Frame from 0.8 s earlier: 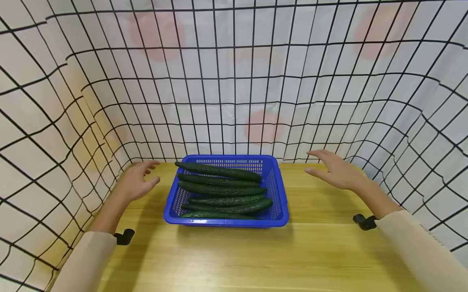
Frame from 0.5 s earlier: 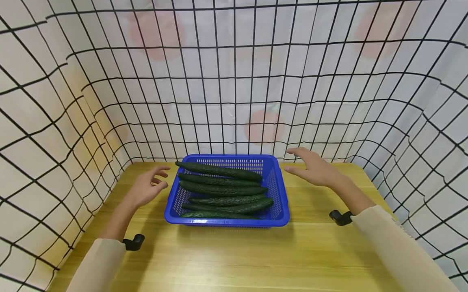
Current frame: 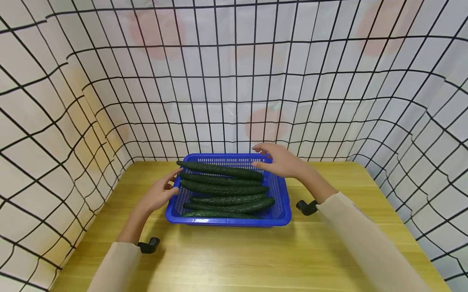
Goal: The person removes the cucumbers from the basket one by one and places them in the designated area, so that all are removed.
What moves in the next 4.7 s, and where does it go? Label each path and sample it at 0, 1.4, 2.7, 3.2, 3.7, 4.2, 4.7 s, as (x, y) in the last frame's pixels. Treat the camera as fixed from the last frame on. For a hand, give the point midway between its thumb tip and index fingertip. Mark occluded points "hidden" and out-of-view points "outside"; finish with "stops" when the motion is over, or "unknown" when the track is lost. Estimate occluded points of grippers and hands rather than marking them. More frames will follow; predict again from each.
dark green cucumber: (220, 170) (220, 171) (245, 157) (271, 156) (303, 160) (327, 166) (328, 177)
right hand: (255, 156) (227, 171) (249, 156) (277, 156) (308, 160) (330, 167) (330, 177)

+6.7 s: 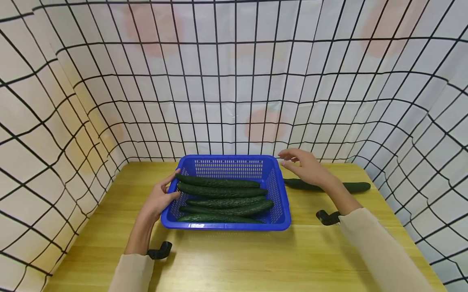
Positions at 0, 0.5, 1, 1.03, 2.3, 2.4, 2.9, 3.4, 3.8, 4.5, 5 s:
dark green cucumber: (218, 182) (218, 182) (218, 182) (218, 182) (218, 182) (218, 181) (218, 179) (218, 176) (222, 171) (250, 165) (277, 164)
right hand: (283, 159) (256, 158) (237, 162) (236, 163) (229, 182) (228, 181) (229, 180) (228, 176) (229, 171) (258, 165) (288, 164)

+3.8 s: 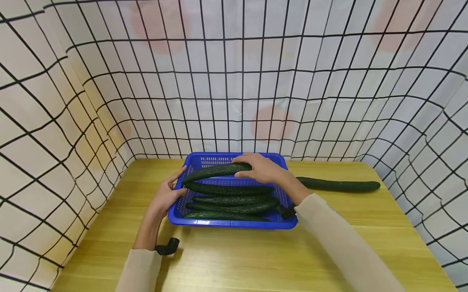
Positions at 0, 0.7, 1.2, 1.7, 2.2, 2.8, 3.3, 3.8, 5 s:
dark green cucumber: (229, 169) (257, 163) (285, 162) (312, 167) (331, 174) (339, 186) (340, 192) stops
right hand: (236, 169) (265, 163) (296, 163) (322, 167) (340, 175) (347, 186) (342, 192) (343, 192) (310, 170)

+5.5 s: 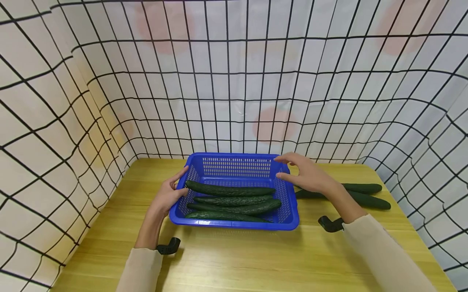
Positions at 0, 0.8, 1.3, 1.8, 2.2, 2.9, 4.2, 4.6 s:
dark green cucumber: (230, 191) (230, 191) (230, 191) (230, 191) (230, 191) (231, 189) (247, 163) (272, 164)
right hand: (279, 168) (242, 169) (231, 179) (232, 188) (233, 191) (232, 188) (250, 162) (273, 163)

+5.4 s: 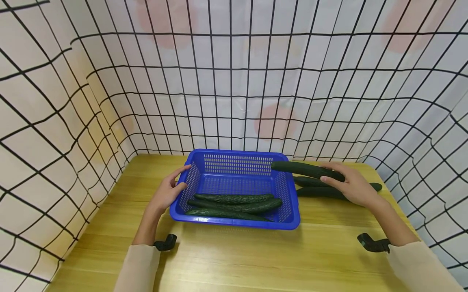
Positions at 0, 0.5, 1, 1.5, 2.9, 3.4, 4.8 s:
dark green cucumber: (324, 173) (349, 183) (350, 200) (350, 204) (351, 208) stops
right hand: (324, 172) (348, 182) (345, 198) (342, 202) (306, 175) (272, 176) (249, 199)

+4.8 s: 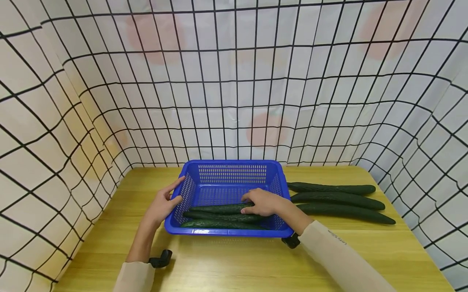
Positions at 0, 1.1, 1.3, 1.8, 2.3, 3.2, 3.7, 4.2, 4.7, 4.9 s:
dark green cucumber: (230, 209) (242, 186) (251, 182) (274, 182) (300, 187) (343, 205) (341, 218) (338, 218) (338, 219) (338, 222)
right hand: (244, 206) (254, 184) (264, 181) (288, 181) (312, 188) (355, 206) (354, 218) (348, 218) stops

